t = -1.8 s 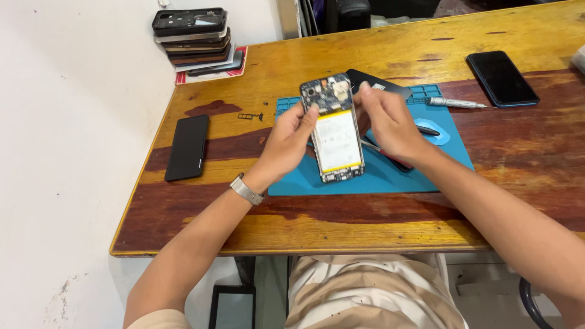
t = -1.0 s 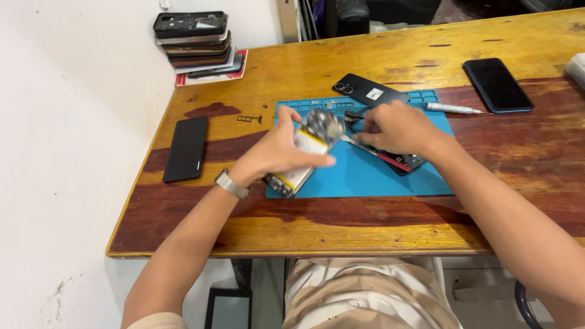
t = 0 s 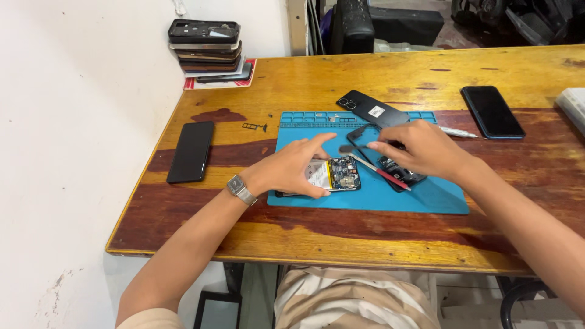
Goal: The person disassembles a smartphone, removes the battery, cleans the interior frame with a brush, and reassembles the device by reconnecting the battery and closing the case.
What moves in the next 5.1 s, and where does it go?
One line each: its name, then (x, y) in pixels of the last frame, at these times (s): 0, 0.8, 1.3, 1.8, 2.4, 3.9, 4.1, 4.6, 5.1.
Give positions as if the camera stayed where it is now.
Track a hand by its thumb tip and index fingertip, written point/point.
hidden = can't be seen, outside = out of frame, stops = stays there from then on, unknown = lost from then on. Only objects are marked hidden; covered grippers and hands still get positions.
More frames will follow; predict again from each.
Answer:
black cleaning brush: (384, 146) (384, 170) (382, 170) (385, 163) (379, 172) (386, 169) (373, 160) (359, 179) (346, 182)
left hand: (323, 197)/(332, 136) (324, 200)/(330, 165) (325, 200)/(330, 165) (326, 198)/(331, 162) (326, 199)/(332, 160) (290, 187)/(273, 167) (277, 205)/(278, 165) (283, 206)/(300, 165) (283, 207)/(299, 167)
right hand: (370, 149)/(382, 148) (362, 178)/(387, 180) (370, 177)/(394, 177) (375, 167)/(394, 168) (365, 180)/(392, 184) (372, 171)/(392, 171) (376, 170)/(373, 159) (367, 187)/(355, 170) (361, 194)/(337, 178)

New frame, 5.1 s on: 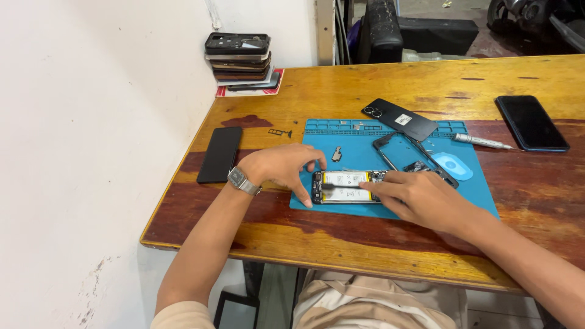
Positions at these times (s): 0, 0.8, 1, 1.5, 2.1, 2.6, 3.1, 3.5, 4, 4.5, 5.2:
opened smartphone with white battery: (355, 187) (360, 190) (369, 194) (410, 171) (397, 170) (418, 160) (425, 159) (427, 156) (442, 148) (451, 142) (444, 141)
black cleaning brush: (368, 186) (377, 178) (380, 177) (417, 151) (430, 165) (431, 163) (423, 166) (423, 164) (430, 163) stops
left hand: (305, 209)/(322, 171) (310, 208)/(320, 176) (310, 209)/(325, 179) (375, 200)/(377, 167) (355, 197)/(369, 191) (364, 190)/(368, 191) (353, 188)/(364, 189) (354, 187)/(357, 187) (357, 186)/(355, 186) (358, 193)/(357, 188) (358, 188)/(366, 190)
right hand: (384, 200)/(360, 183) (371, 215)/(378, 170) (380, 217)/(386, 173) (434, 190)/(401, 179) (431, 213)/(417, 164) (432, 205)/(427, 157) (426, 204)/(425, 156) (427, 204)/(425, 155) (430, 202)/(430, 152) stops

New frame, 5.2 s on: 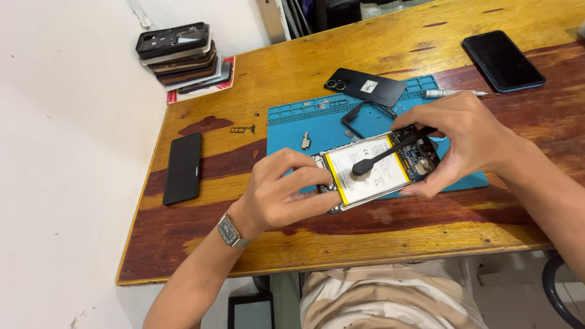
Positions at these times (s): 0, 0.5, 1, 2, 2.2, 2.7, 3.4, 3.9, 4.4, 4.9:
opened smartphone with white battery: (375, 168) (375, 167) (377, 166) (378, 167) (378, 162) (375, 153) (343, 129) (327, 152) (314, 162) (319, 181)
black cleaning brush: (400, 146) (404, 148) (412, 154) (416, 155) (413, 152) (408, 146) (369, 128) (384, 104) (389, 88) (379, 101)
left hand: (325, 190)/(332, 192) (328, 192)/(336, 201) (326, 203)/(328, 210) (319, 193)/(319, 201) (322, 187)/(320, 193) (327, 181)/(326, 180) (317, 132)/(324, 123) (306, 130)/(316, 124) (304, 131)/(311, 125) (349, 180)/(321, 144)
right hand: (406, 185)/(399, 129) (407, 187)/(400, 130) (403, 182)/(409, 122) (401, 181)/(411, 120) (401, 179)/(412, 118) (396, 173)/(409, 114) (357, 167)/(384, 123) (387, 116)/(393, 117) (407, 114)/(395, 80) (392, 119)/(387, 93)

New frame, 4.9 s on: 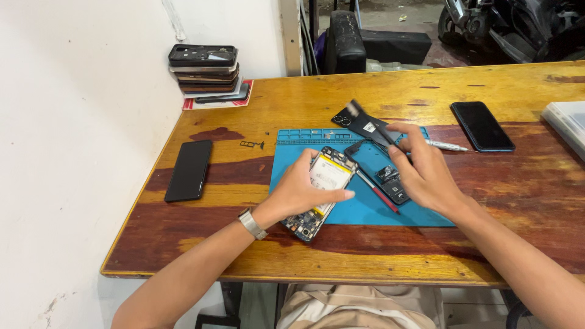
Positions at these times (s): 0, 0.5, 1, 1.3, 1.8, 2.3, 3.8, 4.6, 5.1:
opened smartphone with white battery: (321, 193) (305, 199) stops
black cleaning brush: (383, 133) (376, 174) (376, 188) (377, 188) (381, 197) (383, 187) (379, 191) (372, 183) (379, 187)
left hand: (349, 196)/(326, 162) (318, 217)/(322, 174) (320, 224)/(328, 175) (322, 223)/(328, 175) (323, 221)/(332, 175) (323, 222)/(331, 176) (327, 222)/(334, 175) stops
right hand: (392, 149)/(390, 127) (373, 172)/(393, 178) (376, 193)/(399, 193) (377, 192)/(399, 190) (379, 202)/(404, 202) (383, 192)/(404, 190) (379, 197)/(403, 192) (371, 189)/(393, 183) (377, 194)/(400, 186)

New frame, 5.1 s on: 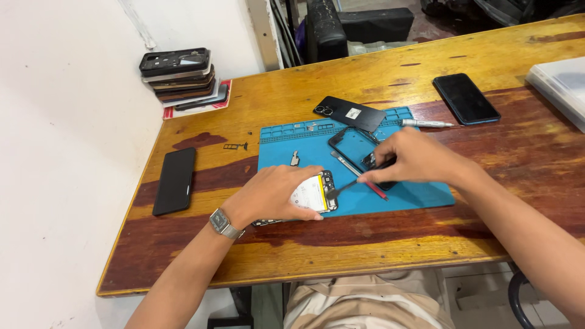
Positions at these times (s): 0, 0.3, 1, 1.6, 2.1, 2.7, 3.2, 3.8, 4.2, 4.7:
black cleaning brush: (366, 176) (361, 182) (362, 178) (360, 172) (356, 181) (356, 167) (356, 165) (378, 157) (419, 151) (441, 189)
left hand: (318, 220)/(320, 169) (318, 219)/(321, 167) (317, 220)/(319, 168) (317, 226)/(316, 172) (314, 188)/(321, 164) (314, 230)/(322, 165) (316, 229)/(322, 160) (318, 225)/(320, 172) (316, 225)/(322, 172) (323, 219)/(331, 167)
right hand: (364, 184)/(387, 173) (363, 187)/(386, 181) (362, 182)/(385, 178) (362, 176)/(384, 173) (359, 186)/(381, 182) (360, 172)/(380, 168) (358, 170)/(381, 167) (377, 156)/(395, 150) (423, 139)/(429, 135) (376, 192)/(395, 152)

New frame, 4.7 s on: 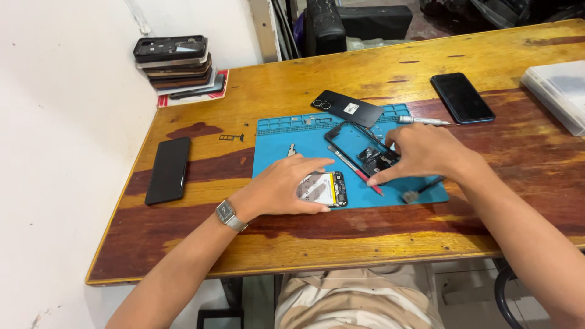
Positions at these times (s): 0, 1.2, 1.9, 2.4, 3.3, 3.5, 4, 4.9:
black cleaning brush: (437, 183) (437, 183) (437, 183) (437, 183) (429, 192) (409, 150) (401, 121) (370, 161)
black phone midframe: (366, 151) (346, 153) (336, 152) (329, 147) (315, 126) (324, 136) (327, 140) (309, 165)
left hand: (323, 213)/(332, 162) (319, 189)/(322, 153) (326, 193)/(325, 139) (307, 154)/(314, 153) (296, 145)/(307, 131) (305, 150)/(315, 137) (307, 144)/(318, 138) (317, 195)/(311, 126)
right hand: (376, 188)/(395, 149) (380, 182)/(378, 142) (369, 184)/(360, 133) (394, 179)/(380, 160) (395, 176)/(406, 169) (385, 138)/(387, 133) (385, 118)/(383, 98) (365, 164)/(337, 151)

